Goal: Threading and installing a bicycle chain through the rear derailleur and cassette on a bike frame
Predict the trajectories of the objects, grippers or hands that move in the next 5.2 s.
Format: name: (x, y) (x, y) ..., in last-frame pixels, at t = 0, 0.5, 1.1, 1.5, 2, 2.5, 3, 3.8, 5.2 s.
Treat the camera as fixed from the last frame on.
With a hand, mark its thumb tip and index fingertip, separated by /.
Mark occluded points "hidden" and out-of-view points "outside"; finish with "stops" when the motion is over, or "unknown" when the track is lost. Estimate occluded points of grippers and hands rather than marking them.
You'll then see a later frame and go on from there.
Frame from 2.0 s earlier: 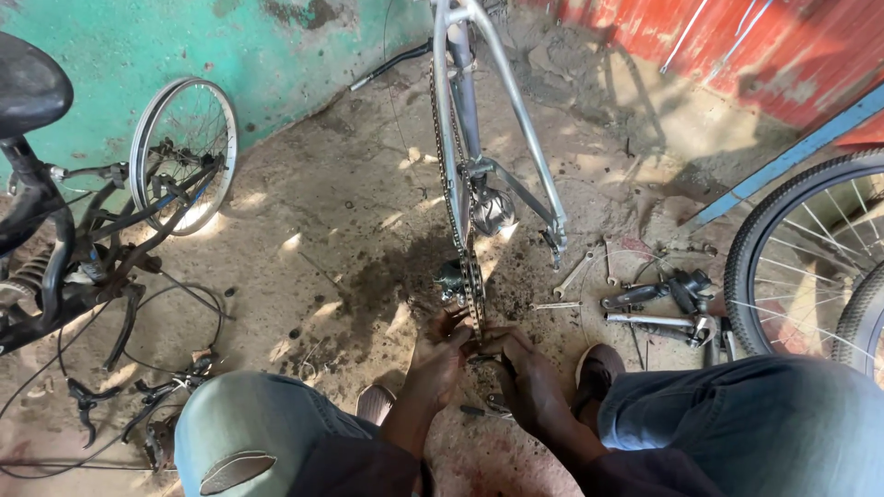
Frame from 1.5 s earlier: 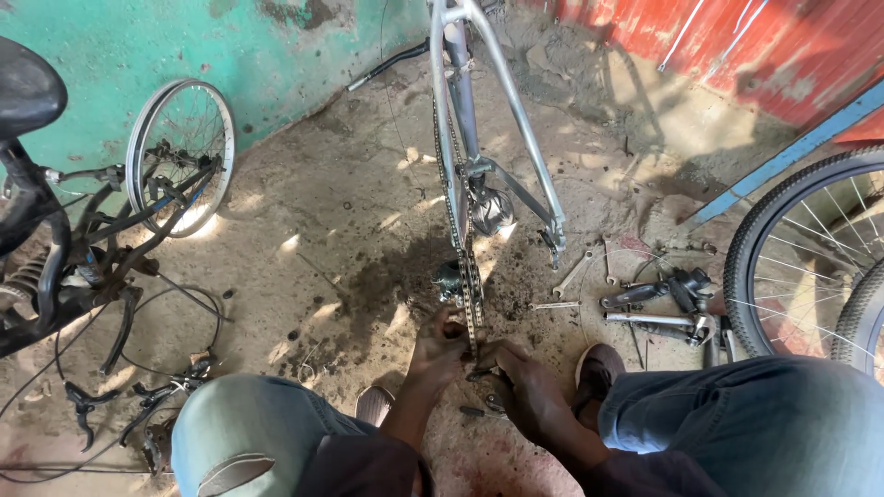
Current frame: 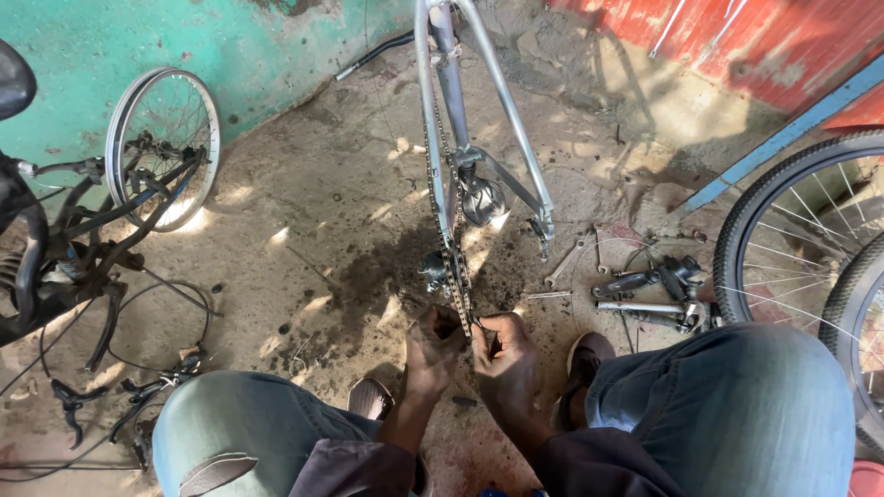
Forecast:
silver bicycle frame: (471, 134) (471, 134) (471, 134) (471, 134) (471, 134) (488, 120) (489, 126) (478, 131) (472, 140)
left hand: (440, 329)/(443, 320) (435, 328)/(441, 321) (472, 337)/(469, 328) (447, 318)/(448, 317) (458, 317)/(457, 308) (467, 315)/(463, 315) (458, 317)/(459, 319) (457, 328)/(455, 327) (466, 322)/(449, 316)
right hand: (477, 330)/(484, 324) (472, 323)/(478, 327) (469, 326)/(478, 330) (474, 322)/(480, 327) (477, 319)/(475, 309) (489, 313)/(483, 302) (485, 310)/(484, 296) (485, 305)/(482, 296) (481, 293)/(475, 286)

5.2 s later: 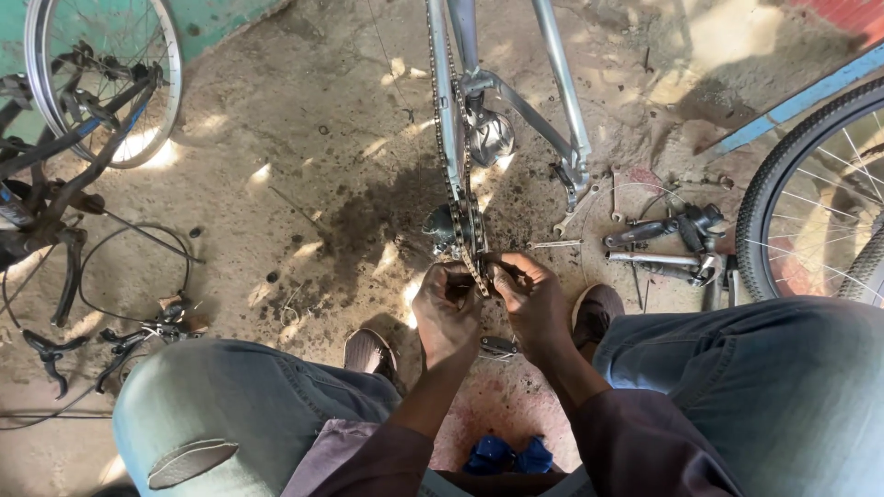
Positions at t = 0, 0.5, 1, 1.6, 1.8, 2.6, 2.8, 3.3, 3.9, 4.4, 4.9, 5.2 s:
silver bicycle frame: (490, 80) (478, 81) (493, 111) (499, 115) (483, 108) (472, 108) (471, 107) (467, 111) (458, 112) (461, 109) (472, 99) (483, 85)
bicycle chain: (471, 260) (485, 236) (492, 251) (520, 221) (514, 216) (515, 210) (516, 207) (512, 212) (501, 215) (501, 219) (482, 237) (488, 249)
black rear derailleur: (445, 226) (465, 210) (475, 216) (500, 224) (493, 227) (494, 219) (495, 219) (491, 224) (477, 222) (478, 221) (460, 223) (462, 222)
left hand: (473, 292)/(455, 286) (476, 280)/(472, 271) (411, 330)/(414, 261) (411, 345)/(411, 350) (420, 336)/(418, 339) (460, 248)/(450, 243) (457, 258)/(450, 254) (460, 259)/(451, 255) (454, 268)/(451, 258) (465, 263)/(459, 252) (465, 262)/(460, 255) (468, 268)/(466, 259)
right hand: (497, 270)/(490, 261) (484, 281)/(484, 265) (482, 287)/(495, 265) (488, 267)/(500, 272) (484, 270)/(496, 264) (493, 280)/(503, 278) (492, 272)/(498, 275) (486, 271)/(484, 263) (480, 265)/(479, 266) (480, 270)/(480, 263) (502, 260)/(495, 267) (503, 267)/(501, 259)

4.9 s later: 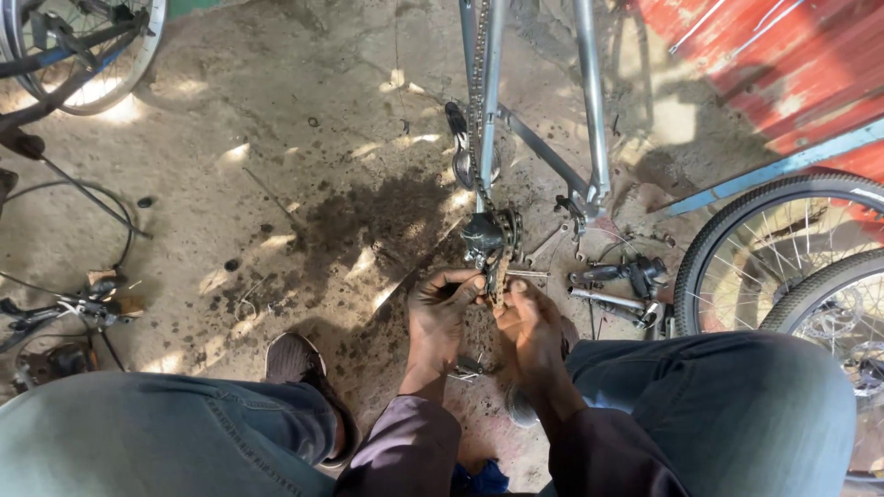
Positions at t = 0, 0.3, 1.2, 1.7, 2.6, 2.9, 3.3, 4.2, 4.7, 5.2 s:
silver bicycle frame: (522, 117) (536, 106) (596, 101) (610, 104) (611, 105) (623, 106) (604, 104) (599, 106) (595, 113) (581, 112)
bicycle chain: (504, 255) (510, 271) (538, 273) (539, 264) (543, 262) (557, 260) (531, 269) (518, 269) (504, 274) (502, 276)
black rear derailleur: (483, 237) (489, 239) (519, 245) (526, 236) (531, 233) (544, 231) (512, 233) (499, 234) (484, 238) (483, 240)
left hand: (483, 278)/(479, 270) (489, 285)/(487, 275) (503, 298)/(497, 291) (504, 294)/(497, 292) (509, 294)/(506, 293) (516, 289)/(511, 293) (477, 293)/(474, 289) (472, 288)/(474, 292) (446, 299)/(447, 312) (457, 300)/(454, 307)
right hand: (522, 283)/(511, 289) (510, 290)/(508, 282) (518, 298)/(512, 281) (526, 306)/(518, 276) (528, 301)/(524, 285) (532, 293)/(526, 278) (525, 296)/(519, 286) (512, 296)/(510, 279) (505, 301)/(503, 287) (503, 301)/(500, 288)

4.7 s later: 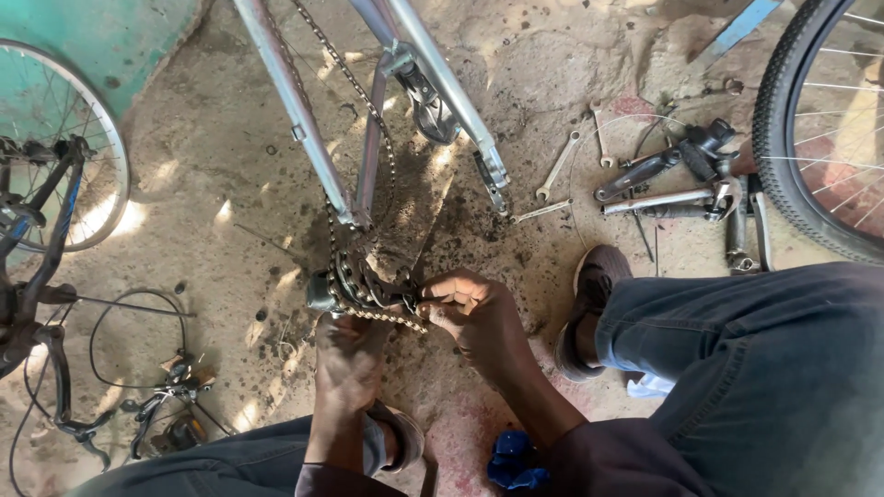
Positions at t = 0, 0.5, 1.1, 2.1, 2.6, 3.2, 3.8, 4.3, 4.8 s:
silver bicycle frame: (391, 72) (377, 81) (376, 107) (349, 66) stops
bicycle chain: (373, 313) (371, 318) (352, 297) (363, 311) stops
black rear derailleur: (326, 291) (325, 294) (304, 291) (316, 307) stops
folding multi-tool: hidden hidden (478, 341) (386, 367) (376, 391) (386, 392) (399, 383) (408, 377) (426, 350)
left hand: (381, 324)/(379, 342) (392, 321)/(384, 334) (381, 293)/(386, 288) (326, 330)/(380, 325) (312, 357)/(376, 324) (330, 351)/(381, 327) (365, 340)/(396, 320) (382, 333)/(394, 311) (384, 327)/(392, 298)
right hand: (432, 311)/(422, 298) (427, 314)/(422, 299) (491, 345)/(488, 334) (401, 385)/(399, 361) (398, 405)/(386, 382) (401, 411)/(393, 390) (416, 399)/(415, 390) (418, 397)/(413, 382) (423, 400)/(408, 367)

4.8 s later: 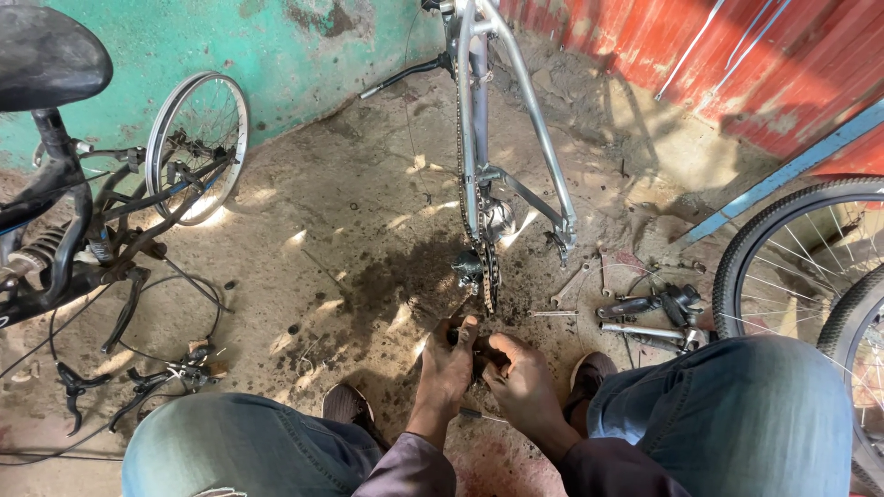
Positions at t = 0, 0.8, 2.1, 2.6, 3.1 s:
folding multi-tool: (477, 353) (458, 332) (470, 346) stops
left hand: (435, 337)/(442, 320) (446, 317)/(440, 299) (481, 353)/(474, 344) (479, 322)/(482, 341) (476, 322)/(491, 338)
right hand: (485, 372)/(477, 347) (485, 354)/(482, 338) (495, 329)/(493, 335) (483, 342)/(479, 339) (490, 336)/(487, 335)

